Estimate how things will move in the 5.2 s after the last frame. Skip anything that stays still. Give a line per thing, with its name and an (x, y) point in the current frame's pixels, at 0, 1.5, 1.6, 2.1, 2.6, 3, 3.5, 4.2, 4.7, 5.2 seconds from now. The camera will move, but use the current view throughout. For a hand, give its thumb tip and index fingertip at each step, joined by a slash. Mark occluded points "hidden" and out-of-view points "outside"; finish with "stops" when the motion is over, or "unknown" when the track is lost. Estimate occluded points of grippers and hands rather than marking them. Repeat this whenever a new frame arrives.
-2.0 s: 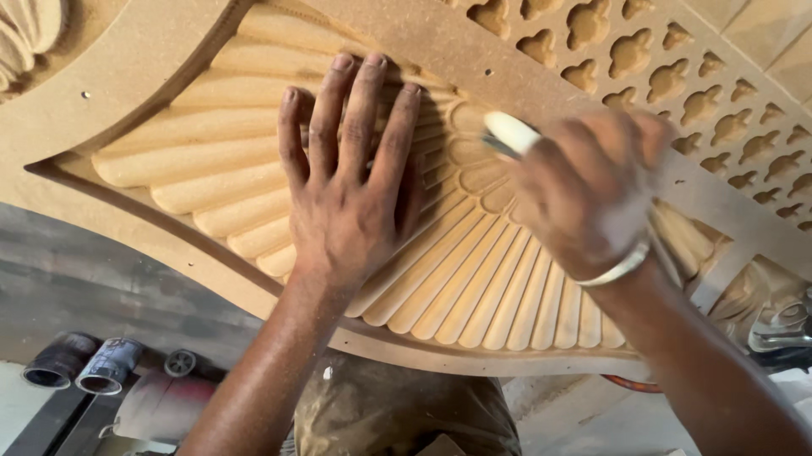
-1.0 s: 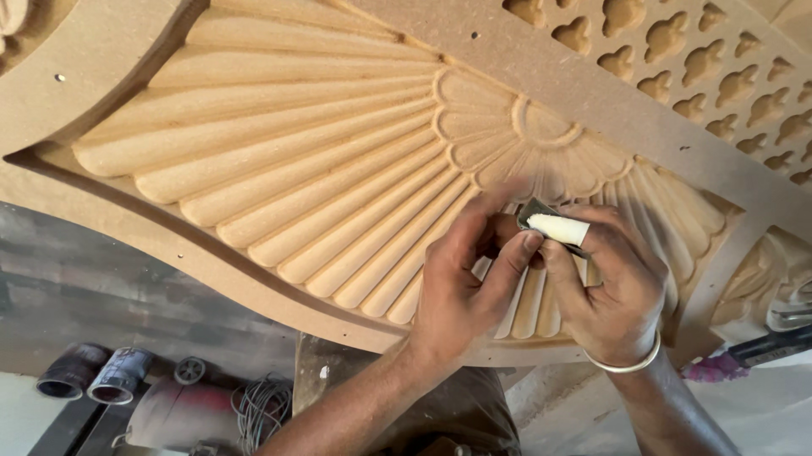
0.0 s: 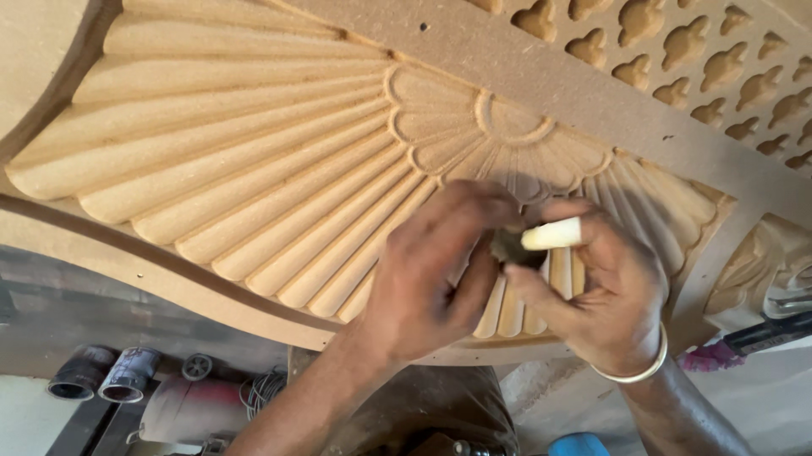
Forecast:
folded dark gray sandpaper: (518, 247) (463, 138) (480, 165) (491, 149) (461, 150) (553, 151) (518, 154) (600, 25) (454, 135) (576, 208)
left hand: (495, 246)/(515, 207) (441, 172)/(412, 86) (439, 170)/(408, 81) (433, 162)/(400, 71) (427, 150)/(387, 53) (539, 308)/(556, 269) (443, 194)/(405, 136) (438, 189)/(404, 132) (419, 187)/(384, 126) (438, 187)/(394, 122)
right hand: (515, 273)/(540, 234) (470, 142)/(486, 148) (477, 147)/(488, 149) (489, 144)/(492, 132) (474, 153)/(490, 145) (545, 166)/(560, 147) (512, 161)/(523, 152) (485, 114)/(486, 114) (479, 170)/(486, 162) (575, 225)/(574, 218)

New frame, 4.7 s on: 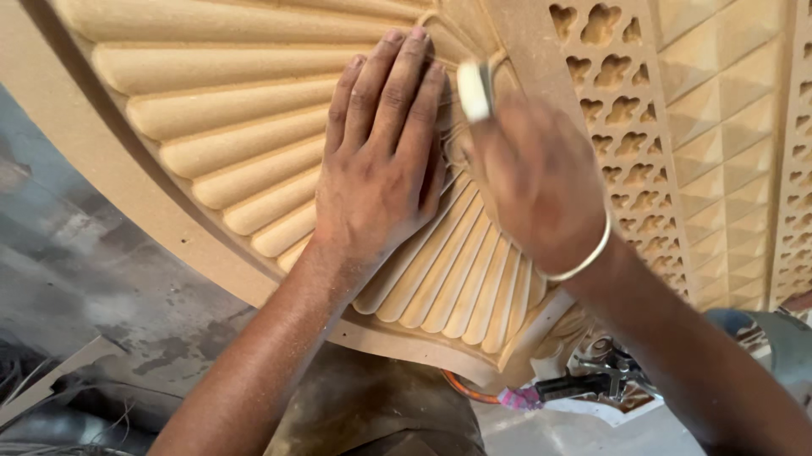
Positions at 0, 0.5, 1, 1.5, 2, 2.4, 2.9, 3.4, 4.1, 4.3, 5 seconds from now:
folded dark gray sandpaper: (486, 89) (543, 197) (520, 146) (530, 131) (519, 151) (529, 164) (548, 170) (588, 202) (600, 200) (593, 170) (609, 183)
left hand: (436, 127)/(436, 51) (457, 131)/(449, 49) (468, 132)/(454, 40) (466, 131)/(460, 41) (456, 128)/(444, 39) (461, 130)/(452, 47) (474, 142)/(469, 59) (552, 211)/(576, 150) (549, 190)/(564, 137) (544, 192)/(563, 131) (548, 196)/(569, 131)
right hand: (495, 128)/(505, 122) (538, 212)/(540, 205) (530, 158)/(536, 154) (523, 157)/(534, 158) (517, 188)/(517, 175) (528, 188)/(535, 193) (532, 194)/(539, 196) (569, 207)/(594, 198) (589, 176)/(600, 180) (590, 169)/(603, 179) (599, 149)/(616, 156)

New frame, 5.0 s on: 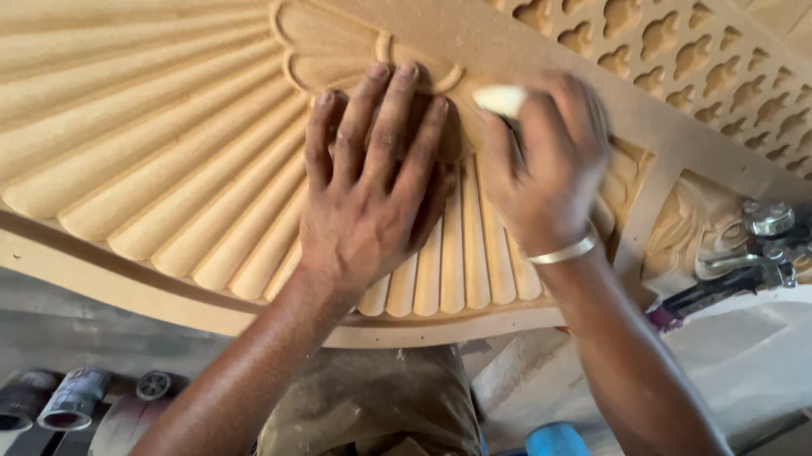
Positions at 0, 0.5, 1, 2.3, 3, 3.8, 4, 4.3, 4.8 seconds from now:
folded dark gray sandpaper: (510, 128) (519, 127) (521, 115) (525, 111) (536, 99) (490, 91) (462, 66) (455, 65) (497, 114)
left hand: (446, 170)/(433, 92) (443, 157)/(424, 89) (440, 153)/(422, 86) (429, 152)/(418, 79) (428, 153)/(414, 78) (428, 147)/(414, 79) (434, 151)/(413, 77) (437, 164)/(422, 75) (383, 163)/(345, 81)
right hand: (483, 93)/(506, 94) (502, 101)/(532, 105) (510, 115)/(536, 111) (507, 102)/(532, 96) (504, 83)/(522, 86) (494, 62)/(505, 89) (483, 58)/(494, 77) (477, 84)/(498, 89) (469, 112)/(485, 112)

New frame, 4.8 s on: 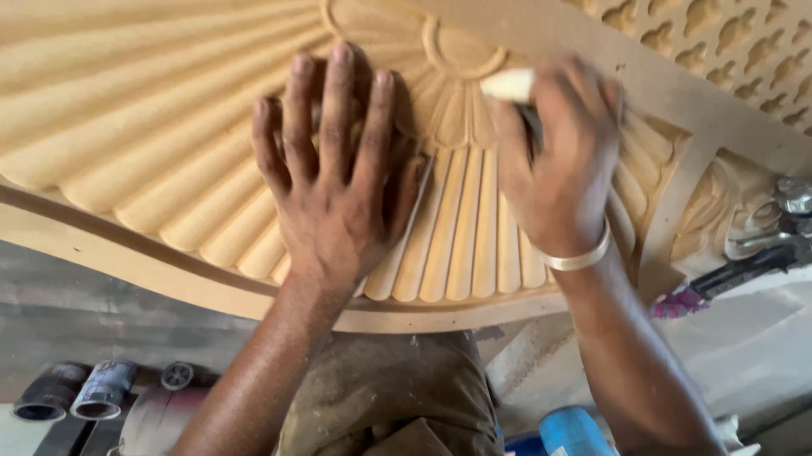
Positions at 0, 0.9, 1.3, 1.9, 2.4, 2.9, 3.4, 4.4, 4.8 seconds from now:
folded dark gray sandpaper: (528, 117) (479, 134) (477, 120) (474, 139) (472, 157) (470, 136) (476, 151) (467, 156) (467, 93)
left hand: (415, 165)/(381, 87) (396, 151)/(363, 72) (396, 150)/(368, 71) (387, 147)/(361, 71) (389, 151)/(362, 69) (380, 152)/(354, 78) (376, 151)/(346, 75) (369, 147)/(335, 68) (370, 149)/(337, 74)
right hand: (500, 116)/(516, 115) (467, 129)/(494, 126) (481, 135)/(502, 132) (468, 136)/(485, 136) (473, 151)/(486, 146) (465, 151)/(472, 143) (482, 141)/(490, 139) (469, 122)/(475, 123) (450, 113)/(453, 105)

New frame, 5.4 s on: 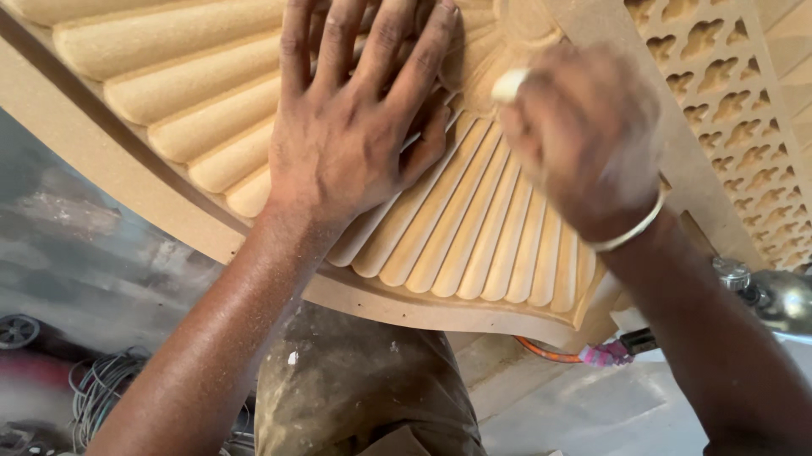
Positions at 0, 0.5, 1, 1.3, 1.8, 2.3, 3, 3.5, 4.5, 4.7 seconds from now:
folded dark gray sandpaper: (511, 99) (471, 111) (470, 107) (477, 103) (482, 131) (505, 83) (485, 95) (478, 92) (494, 58) (476, 83)
left hand: (441, 107)/(439, 13) (432, 105)/(428, 13) (439, 108)/(429, 12) (435, 102)/(433, 5) (437, 100)/(433, 5) (438, 97)/outside (425, 96)/outside (416, 101)/outside (389, 90)/outside (394, 89)/outside
right hand: (501, 108)/(518, 106) (478, 123)/(496, 116) (495, 88)/(504, 84) (490, 91)/(501, 86) (492, 104)/(506, 106) (509, 96)/(523, 87) (489, 88)/(512, 88) (484, 94)/(501, 89) (479, 68)/(491, 74) (480, 71)/(496, 72)

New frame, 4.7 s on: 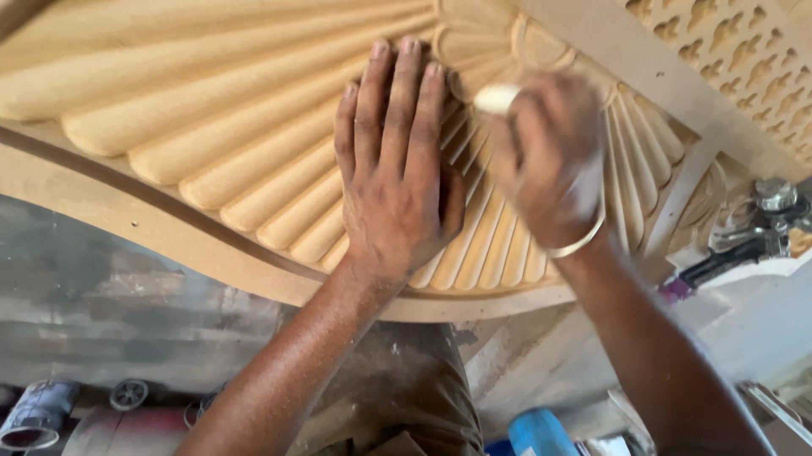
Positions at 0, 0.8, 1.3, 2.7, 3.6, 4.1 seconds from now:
folded dark gray sandpaper: (504, 114) (578, 98) (590, 89) (538, 93) (506, 55) (516, 37)
left hand: (433, 148)/(425, 57) (466, 156)/(450, 76) (530, 177)/(517, 102) (477, 159)/(468, 90) (450, 141)/(440, 76) unknown
right hand: (506, 102)/(522, 101) (528, 103)/(548, 88) (576, 102)/(606, 84) (557, 107)/(551, 96) (495, 99)/(503, 97) (513, 84)/(525, 95)

